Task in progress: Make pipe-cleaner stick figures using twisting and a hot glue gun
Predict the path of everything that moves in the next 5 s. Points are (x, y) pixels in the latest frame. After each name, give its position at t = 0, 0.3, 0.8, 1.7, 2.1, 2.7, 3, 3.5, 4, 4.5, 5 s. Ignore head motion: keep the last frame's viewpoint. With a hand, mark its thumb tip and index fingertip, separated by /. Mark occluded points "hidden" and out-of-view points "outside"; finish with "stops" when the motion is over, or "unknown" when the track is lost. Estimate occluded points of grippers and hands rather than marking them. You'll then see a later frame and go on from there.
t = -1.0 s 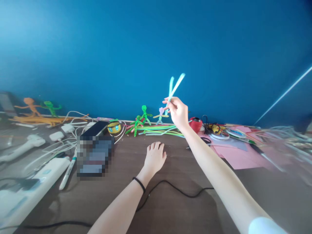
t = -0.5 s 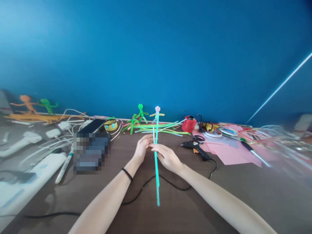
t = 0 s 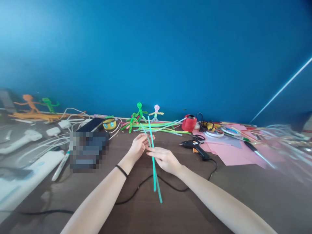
pair of teal pipe cleaners: (153, 156) (152, 158) (151, 158) (151, 157) (153, 152) (157, 152) (159, 151) (159, 147) (159, 140) (158, 136) (157, 137)
left hand: (148, 136)/(146, 136) (143, 135)/(143, 134) (143, 135)/(143, 134) (145, 135)/(144, 133) (145, 134)/(144, 133) (152, 137)/(152, 136) (156, 139)/(156, 138) (151, 136)/(150, 135) (157, 138)/(157, 137) stops
right hand: (154, 156)/(146, 156) (154, 162)/(146, 164) (154, 164)/(147, 168) (153, 163)/(146, 166) (153, 156)/(149, 156) (159, 144)/(155, 147) (160, 143)/(157, 146) (163, 141)/(162, 149) (162, 141)/(162, 149) (161, 143)/(161, 151) (159, 145)/(160, 153)

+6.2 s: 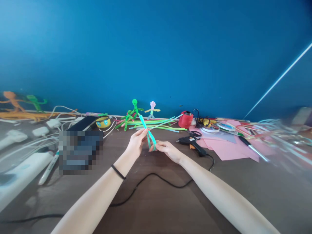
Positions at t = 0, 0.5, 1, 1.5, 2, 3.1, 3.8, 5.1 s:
right hand: (155, 146)/(150, 152) (157, 145)/(154, 149) (159, 141)/(159, 146) (159, 140)/(158, 143) (159, 144)/(155, 145) (157, 145)/(152, 145) (155, 149)/(150, 150) (155, 150)/(153, 153)

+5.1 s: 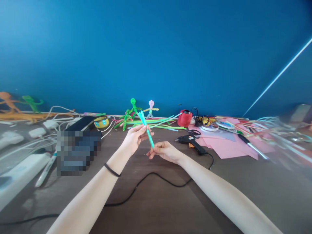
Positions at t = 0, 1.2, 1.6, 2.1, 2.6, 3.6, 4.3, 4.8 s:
pair of teal pipe cleaners: (148, 130) (156, 128) (153, 127) (154, 132) (152, 130) (150, 129) (148, 129) (156, 135)
left hand: (148, 127)/(148, 129) (158, 138)/(158, 137) (157, 138)/(154, 139) (153, 136)/(151, 136) (155, 138)/(152, 138) (155, 137)/(154, 136) (153, 134)/(152, 136) (156, 137)/(155, 141)
right hand: (154, 149)/(152, 153) (154, 142)/(153, 145) (156, 140)/(153, 143) (156, 140)/(157, 141) (154, 145)/(155, 144) (155, 143)/(157, 143) (157, 142)/(156, 140) (158, 142)/(161, 130)

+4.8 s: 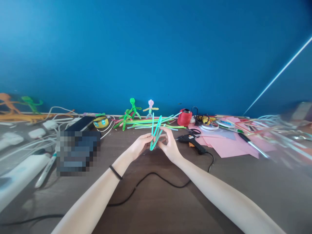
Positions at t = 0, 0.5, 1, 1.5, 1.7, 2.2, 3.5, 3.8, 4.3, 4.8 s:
pair of teal pipe cleaners: (155, 135) (157, 135) (158, 135) (160, 134) (162, 134) (157, 130) (143, 122) (147, 132) (140, 138) (152, 139)
left hand: (155, 137)/(155, 141) (157, 139)/(157, 141) (157, 140)/(157, 142) (158, 139)/(157, 139) (159, 139)/(159, 139) (159, 135)/(154, 135) (145, 123)/(139, 125) (147, 128)/(148, 126) (153, 135)/(154, 138) (156, 138)/(155, 144)
right hand: (157, 142)/(161, 130) (159, 137)/(164, 133) (158, 139)/(156, 136) (157, 140)/(155, 138) (158, 139)/(155, 138) (158, 138)/(156, 140) (159, 134)/(154, 134) (158, 135)/(154, 135) (158, 135)/(156, 139) (159, 138)/(155, 141)

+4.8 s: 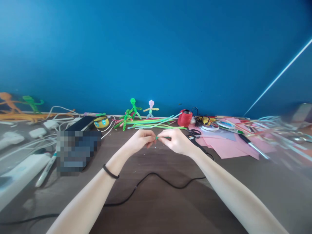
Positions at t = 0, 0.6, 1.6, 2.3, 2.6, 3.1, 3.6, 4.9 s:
pair of teal pipe cleaners: (152, 140) (151, 141) (151, 143) (158, 142) (160, 136) (156, 145) (158, 144) (161, 143)
left hand: (156, 138)/(156, 144) (156, 137)/(156, 141) (157, 135)/(159, 136) (157, 135)/(160, 135) (156, 133)/(158, 134) (156, 131)/(157, 138) (160, 132)/(157, 134) (160, 131)/(159, 131)
right hand: (159, 139)/(156, 141) (161, 136)/(157, 139) (164, 133)/(163, 140) (162, 134)/(164, 141) (161, 133)/(162, 138) (163, 133)/(162, 139) (163, 130)/(161, 132) (161, 133)/(156, 126)

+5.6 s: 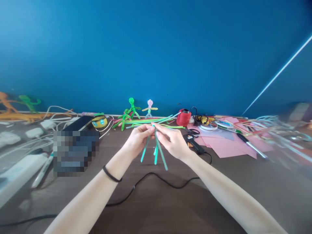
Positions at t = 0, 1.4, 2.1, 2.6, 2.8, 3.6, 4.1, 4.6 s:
pair of teal pipe cleaners: (155, 143) (153, 137) (146, 138) (148, 143) (148, 145) (152, 147) (150, 141) (149, 139)
left hand: (157, 129)/(154, 132) (160, 134)/(157, 138) (162, 137)/(162, 144) (162, 136)/(160, 145) (164, 136)/(161, 145) (161, 139)/(166, 145) (157, 131)/(161, 137) (156, 130)/(159, 133)
right hand: (157, 134)/(150, 124) (160, 132)/(162, 138) (161, 130)/(170, 138) (161, 133)/(164, 140) (161, 132)/(166, 140) (162, 127)/(169, 135) (165, 125)/(165, 133) (162, 132)/(164, 136)

